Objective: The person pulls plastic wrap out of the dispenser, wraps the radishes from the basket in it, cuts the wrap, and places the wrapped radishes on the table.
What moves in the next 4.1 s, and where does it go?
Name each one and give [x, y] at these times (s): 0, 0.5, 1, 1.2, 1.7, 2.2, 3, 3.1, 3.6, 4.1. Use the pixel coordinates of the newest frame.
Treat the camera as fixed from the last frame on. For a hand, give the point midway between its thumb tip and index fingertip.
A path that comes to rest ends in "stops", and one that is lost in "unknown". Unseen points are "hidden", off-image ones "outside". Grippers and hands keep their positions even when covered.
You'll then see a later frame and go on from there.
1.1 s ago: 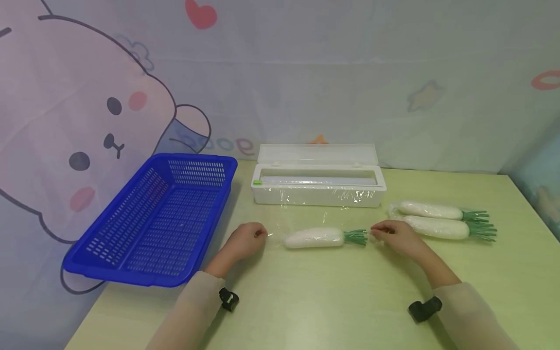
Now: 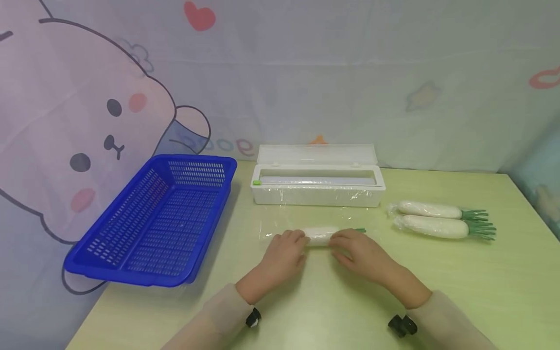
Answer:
white radish with green leaves: [318, 236] [318, 230] [316, 222] [316, 218] [315, 213] [313, 212] [314, 208] stops
sheet of clear plastic wrap: [318, 224] [318, 220] [316, 215] [316, 213] [315, 209] [314, 208] [308, 209] stops
left hand: [303, 243] [303, 232] [303, 220] [302, 216] [298, 211] [297, 209] [278, 190] [271, 184] [261, 181] [259, 183]
right hand: [327, 244] [325, 229] [322, 220] [322, 217] [320, 213] [319, 212] [307, 192] [301, 185] [268, 173] [260, 184]

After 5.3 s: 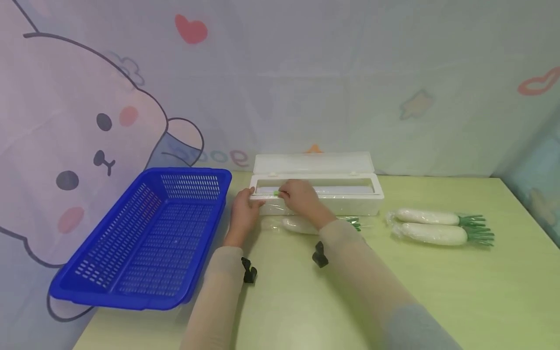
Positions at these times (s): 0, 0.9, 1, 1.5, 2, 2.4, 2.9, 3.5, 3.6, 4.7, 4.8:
sheet of clear plastic wrap: [303, 220] [303, 220] [303, 220] [317, 215] [316, 216] [316, 217] [316, 219] [316, 224] stops
green slide cutter: [277, 193] [371, 190] [377, 190] stops
left hand: [258, 193] [258, 192] [258, 192] [260, 192] [263, 197] [262, 199] [263, 208] [260, 220] [260, 221] [263, 211] [264, 208]
right hand: [278, 193] [367, 190] [369, 190] [371, 187] [365, 193] [364, 195] [366, 203] [369, 227] [369, 228] [368, 223] [369, 218]

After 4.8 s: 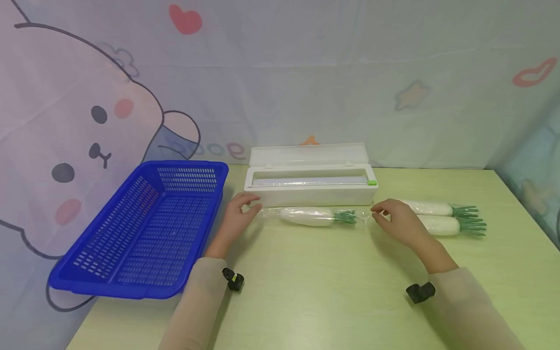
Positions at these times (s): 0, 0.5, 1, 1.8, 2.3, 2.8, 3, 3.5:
white radish with green leaves: [312, 217] [312, 217] [312, 216] [296, 221] [299, 252] [303, 222] [311, 221] [309, 230]
sheet of clear plastic wrap: [312, 216] [312, 216] [312, 216] [296, 221] [299, 252] [305, 223] [312, 221] [311, 230]
left hand: [261, 201] [272, 206] [271, 217] [273, 189] [291, 202] [269, 204] [270, 212] [271, 223]
right hand: [364, 211] [354, 212] [350, 219] [322, 259] [303, 301] [347, 242] [354, 227] [348, 228]

